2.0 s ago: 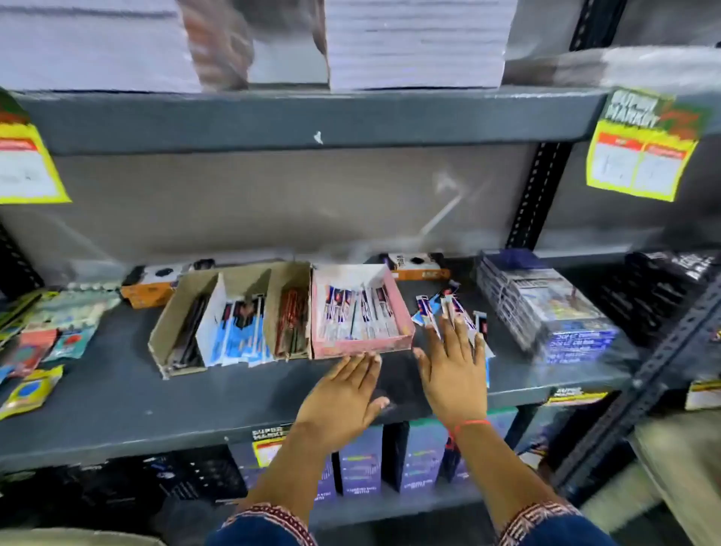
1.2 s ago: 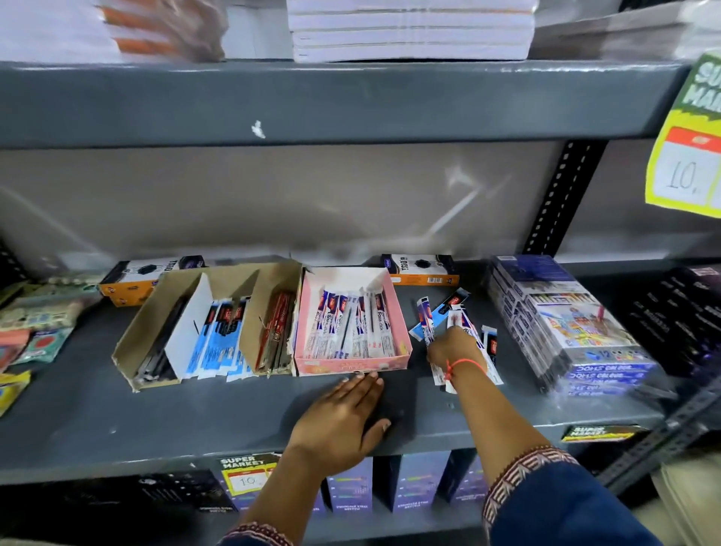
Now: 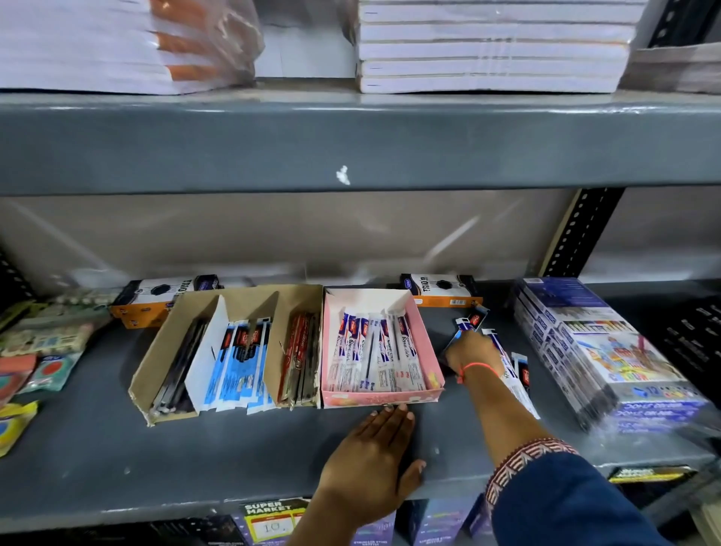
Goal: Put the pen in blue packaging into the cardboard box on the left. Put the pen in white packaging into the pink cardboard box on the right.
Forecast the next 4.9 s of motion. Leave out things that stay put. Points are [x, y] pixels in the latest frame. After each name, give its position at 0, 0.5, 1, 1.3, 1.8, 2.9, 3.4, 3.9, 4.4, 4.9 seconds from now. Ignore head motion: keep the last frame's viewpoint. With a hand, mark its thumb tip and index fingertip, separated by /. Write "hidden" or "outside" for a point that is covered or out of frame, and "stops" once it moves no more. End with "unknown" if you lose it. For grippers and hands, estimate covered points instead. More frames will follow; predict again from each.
pen in blue packaging: [463, 330] [466, 325] [457, 339] [460, 338] [451, 346] [323, 355] [231, 356] [224, 362] stops
pen in blue packaging: [523, 377] [523, 377] [523, 377] [523, 377] [523, 377] [523, 377] [523, 377] [523, 377] [523, 377] [523, 393]
left hand: [416, 440]/[404, 442] [415, 440]/[403, 443] [418, 449]/[404, 440] [421, 443]/[406, 444] [419, 441]/[403, 451] [325, 451]/[322, 468] [215, 449]/[222, 443] [219, 453]/[225, 440] [241, 451]/[235, 456] [440, 472]/[412, 440]
right hand: [458, 353]/[461, 347] [454, 350]/[474, 334] [457, 350]/[457, 347] [471, 359]/[467, 355] [439, 397]/[447, 389] [326, 400]/[329, 406] [238, 366]/[218, 371] [231, 359]/[232, 354] [312, 326]/[308, 330] [513, 383]/[511, 375]

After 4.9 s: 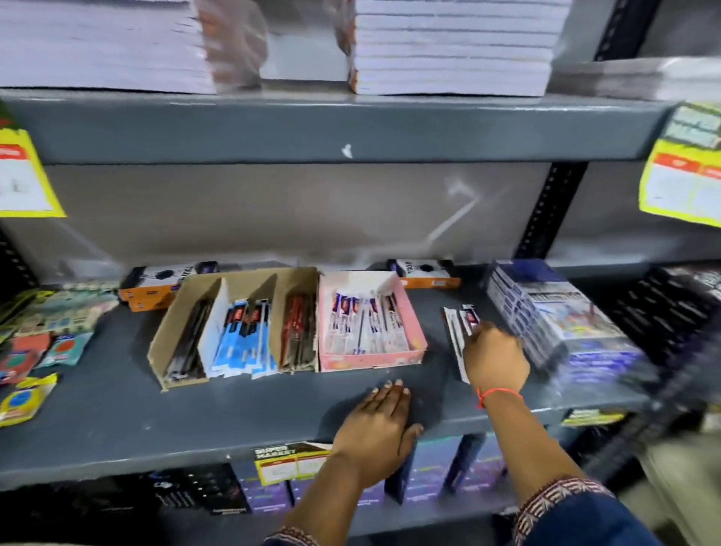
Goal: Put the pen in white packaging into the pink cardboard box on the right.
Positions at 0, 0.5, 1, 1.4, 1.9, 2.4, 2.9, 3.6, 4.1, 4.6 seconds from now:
pen in blue packaging: [492, 365] [495, 366] [496, 366] [499, 372] [496, 362] [468, 333] [430, 334] [238, 326] [223, 335] [216, 337]
left hand: [423, 411]/[399, 396] [438, 411]/[431, 369] [444, 412]/[432, 369] [441, 422]/[433, 370] [445, 415]/[433, 369] [440, 410]/[432, 367] [436, 412]/[425, 369] [227, 420]/[238, 369] [247, 426]/[245, 414] [239, 415]/[242, 386]
right hand: [484, 342]/[483, 337] [509, 362]/[494, 362] [501, 363]/[503, 366] [497, 361]/[505, 364] [501, 363]/[501, 372] [461, 357]/[470, 346] [427, 354]/[430, 343] [254, 340]/[248, 322] [248, 320]/[250, 319] [243, 315]/[241, 314]

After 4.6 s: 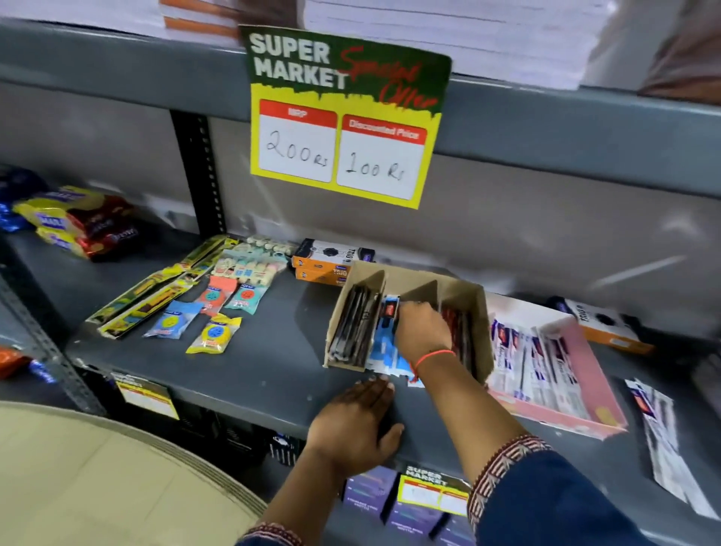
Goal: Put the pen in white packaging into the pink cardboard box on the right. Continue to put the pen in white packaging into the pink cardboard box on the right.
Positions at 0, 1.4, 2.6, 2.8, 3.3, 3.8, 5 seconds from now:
pen in blue packaging: [385, 333] [406, 333] hidden hidden hidden hidden hidden
pen in white packaging: [669, 448] [679, 441] [529, 349] [503, 352] [521, 360] hidden hidden
pen in white packaging: [667, 426] [667, 426] [667, 426] [667, 426] [667, 426] [677, 433] [607, 352]
left hand: [403, 425]/[394, 388] [574, 480]/[562, 426] [567, 459]/[537, 469] [567, 486]/[545, 491] [571, 485]/[547, 460] [570, 475]/[562, 426] [590, 492]/[568, 428]
right hand: [414, 319]/[406, 315] [673, 461]/[674, 459] [523, 363]/[530, 348] [506, 354]/[503, 347] [643, 380]/[631, 376] [705, 467]/[692, 459] [596, 387]/[600, 373]

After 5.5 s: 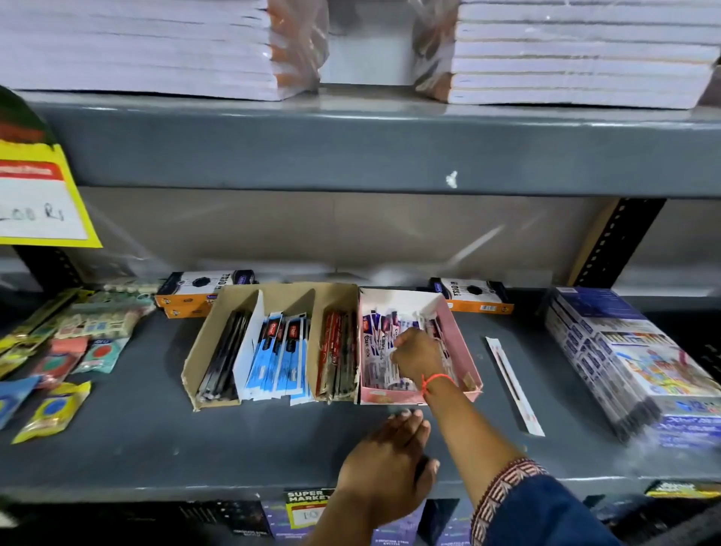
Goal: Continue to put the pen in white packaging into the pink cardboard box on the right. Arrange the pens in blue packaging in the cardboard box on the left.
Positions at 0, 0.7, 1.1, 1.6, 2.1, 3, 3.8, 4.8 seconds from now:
pen in white packaging: [393, 353] [420, 357] hidden hidden hidden hidden hidden hidden
pen in white packaging: [515, 386] [515, 386] [515, 386] [515, 386] [515, 386] [516, 375] [489, 353] [402, 351]
left hand: [433, 438]/[424, 447] [437, 469]/[429, 450] [436, 453]/[429, 449] [435, 473]/[428, 451] [434, 470]/[427, 447] [442, 454]/[438, 406] [449, 474]/[432, 406] [436, 473]/[432, 448]
right hand: [405, 353]/[395, 347] [455, 352]/[431, 352] [410, 364]/[410, 366] [410, 359]/[415, 340] [399, 356]/[402, 361] [507, 380]/[521, 375] [475, 356]/[473, 352] [408, 345]/[404, 348]

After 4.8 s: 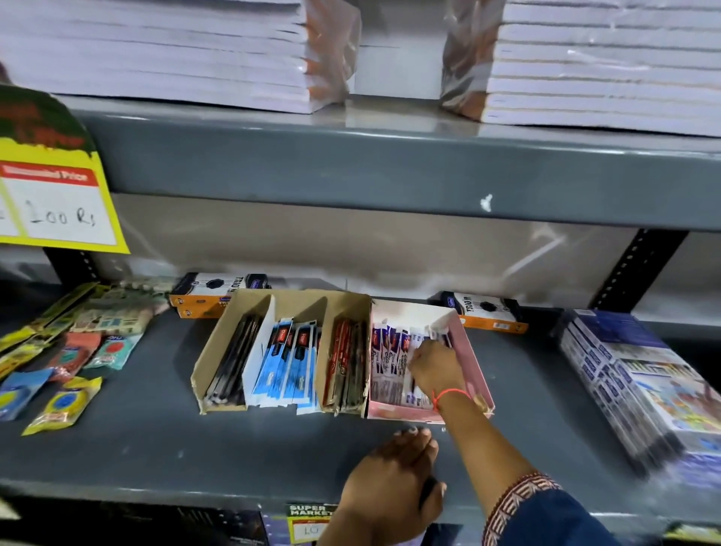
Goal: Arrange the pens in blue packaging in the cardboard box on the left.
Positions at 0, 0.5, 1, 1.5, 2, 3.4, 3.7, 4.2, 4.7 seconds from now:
left hand: [443, 497]/[439, 469] [442, 492]/[434, 460] [445, 496]/[440, 471] [445, 497]/[439, 472] [444, 495]/[438, 468] [371, 462]/[373, 441] [264, 458]/[265, 446] [258, 458]/[259, 439] [258, 455]/[259, 439]
right hand: [418, 360]/[414, 363] [410, 376]/[416, 353] [433, 370]/[429, 339] [451, 367]/[446, 359] [457, 363]/[450, 353] [418, 378]/[404, 347] [271, 419]/[277, 392] [288, 415]/[288, 367] [277, 432]/[287, 387]

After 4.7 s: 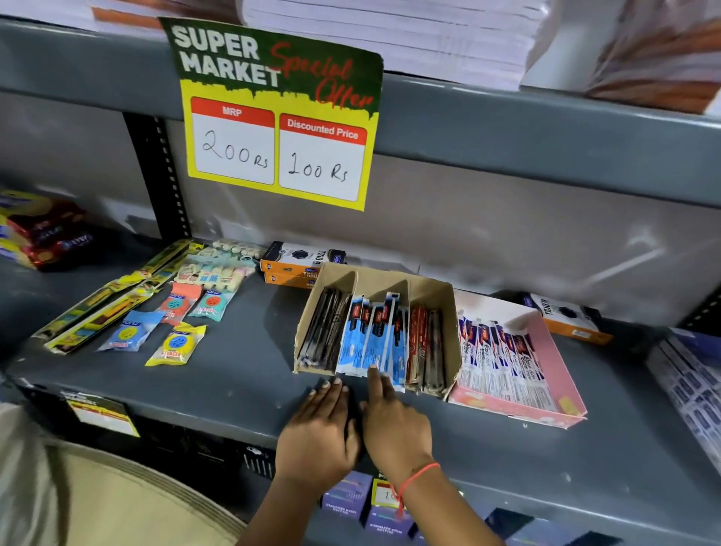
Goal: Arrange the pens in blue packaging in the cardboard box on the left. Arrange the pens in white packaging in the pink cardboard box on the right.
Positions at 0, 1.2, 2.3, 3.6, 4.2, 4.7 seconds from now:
left hand: [349, 419]/[343, 404] [348, 421]/[342, 404] [349, 421]/[342, 403] [351, 421]/[344, 403] [356, 404]/[334, 401] [358, 406]/[338, 401]
right hand: [366, 401]/[374, 360] [368, 387]/[371, 353] [392, 384]/[387, 352] [358, 365]/[359, 329] [484, 376]/[500, 350] [477, 365]/[489, 331]

